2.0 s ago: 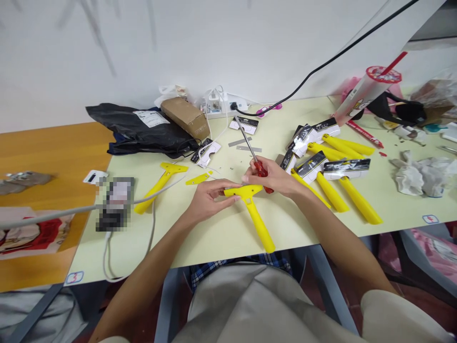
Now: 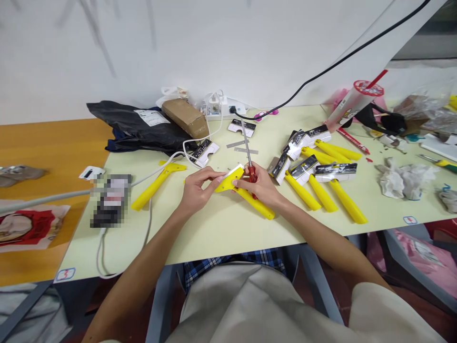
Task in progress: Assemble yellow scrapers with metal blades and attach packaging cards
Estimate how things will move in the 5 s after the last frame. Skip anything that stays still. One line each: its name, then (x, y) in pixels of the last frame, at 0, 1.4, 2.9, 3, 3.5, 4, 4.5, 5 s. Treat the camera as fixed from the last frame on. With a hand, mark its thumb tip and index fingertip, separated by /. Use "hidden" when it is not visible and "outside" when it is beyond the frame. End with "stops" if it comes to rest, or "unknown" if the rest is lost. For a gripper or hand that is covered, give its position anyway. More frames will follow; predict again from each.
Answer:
yellow scraper with metal blade: (243, 192) (258, 175) (264, 180) (260, 189) (241, 216) (246, 213) (244, 213) (248, 203)
red-handled screwdriver: (249, 158) (277, 146) (278, 150) (269, 155) (240, 175) (248, 170) (246, 170) (254, 165)
left hand: (223, 180)/(227, 174) (218, 173)/(223, 163) (235, 155)/(227, 156) (229, 165)/(221, 165) (227, 199)/(224, 200) (236, 192)/(235, 189) (238, 192)/(238, 181) (220, 169)/(218, 167)
right hand: (232, 184)/(248, 174) (250, 160)/(269, 157) (256, 166)/(270, 161) (248, 175)/(262, 168) (226, 205)/(241, 192) (232, 201)/(245, 188) (231, 201)/(245, 189) (236, 192)/(251, 182)

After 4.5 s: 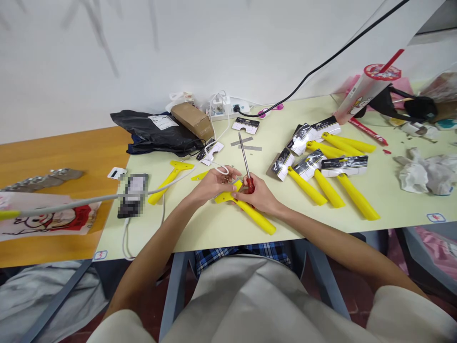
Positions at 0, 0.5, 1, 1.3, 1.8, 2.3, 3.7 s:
yellow scraper with metal blade: (245, 207) (249, 197) (247, 206) (246, 208) (246, 206) (248, 206) (255, 190)
red-handled screwdriver: (246, 167) (255, 162) (247, 168) (244, 168) (245, 167) (247, 166) (267, 160)
left hand: (239, 188)/(240, 177) (224, 167)/(222, 165) (229, 183)/(227, 184) (229, 198)/(225, 201) (228, 199)/(225, 194) (229, 197)/(224, 191) (238, 180)/(239, 171)
right hand: (232, 196)/(247, 185) (237, 187)/(253, 178) (233, 198)/(248, 185) (231, 198)/(246, 186) (232, 196)/(247, 186) (233, 196)/(248, 185) (246, 175)/(261, 169)

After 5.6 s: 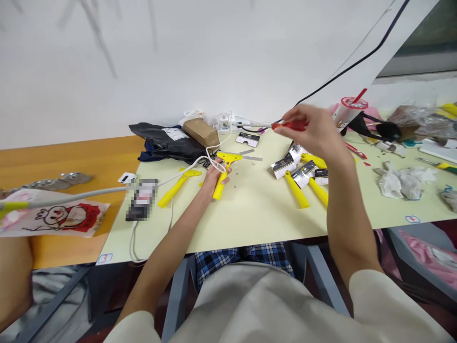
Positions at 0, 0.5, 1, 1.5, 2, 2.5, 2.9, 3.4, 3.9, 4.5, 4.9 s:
red-handled screwdriver: (275, 125) (263, 121) (257, 131) (258, 133) (257, 134) (261, 117) (253, 123) stops
right hand: (275, 130)/(283, 125) (256, 119)/(262, 101) (249, 130)/(252, 117) (249, 132)/(252, 118) (249, 132)/(252, 119) (256, 117)/(263, 99) (248, 121)/(250, 99) (246, 124)/(250, 105) stops

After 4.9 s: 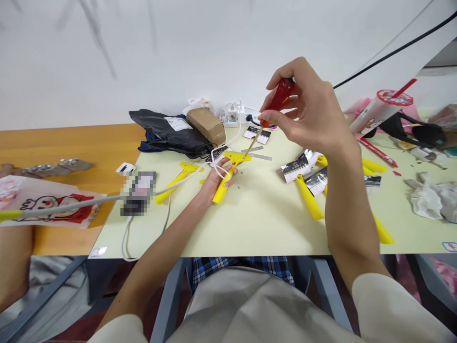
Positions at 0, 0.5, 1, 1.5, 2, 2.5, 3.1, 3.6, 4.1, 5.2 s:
red-handled screwdriver: (266, 119) (267, 118) (264, 121) (254, 124) (252, 125) (260, 127) (254, 130) (263, 128) (256, 130) (256, 124)
right hand: (260, 120)/(269, 95) (261, 117)/(268, 89) (258, 122)/(266, 97) (248, 127)/(245, 94) (246, 128)/(245, 96) (253, 121)/(253, 102) (246, 130)/(250, 115) (256, 125)/(259, 107) (254, 131)/(249, 106) (249, 122)/(249, 94)

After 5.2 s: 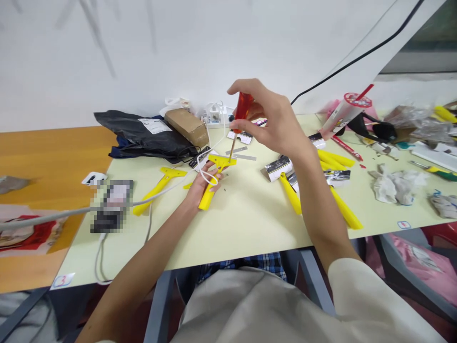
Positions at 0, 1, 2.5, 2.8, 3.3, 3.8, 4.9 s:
yellow scraper with metal blade: (214, 179) (219, 183) (217, 180) (222, 184) (224, 186) (210, 176) (215, 165)
red-handled screwdriver: (237, 127) (241, 131) (258, 165) (252, 182) stops
black and white packaging card: (240, 136) (240, 136) (240, 136) (240, 136) (240, 136) (239, 133) (240, 204)
left hand: (219, 171)/(215, 161) (225, 176)/(220, 166) (221, 175)/(215, 165) (226, 176)/(222, 169) (228, 178)/(224, 166) (213, 168)/(210, 156) (218, 156)/(211, 147)
right hand: (229, 126)/(228, 96) (228, 141)/(227, 107) (267, 184)/(252, 180) (258, 204)/(245, 194) (262, 163)/(257, 159) (244, 142)/(244, 131) (259, 198)/(256, 200)

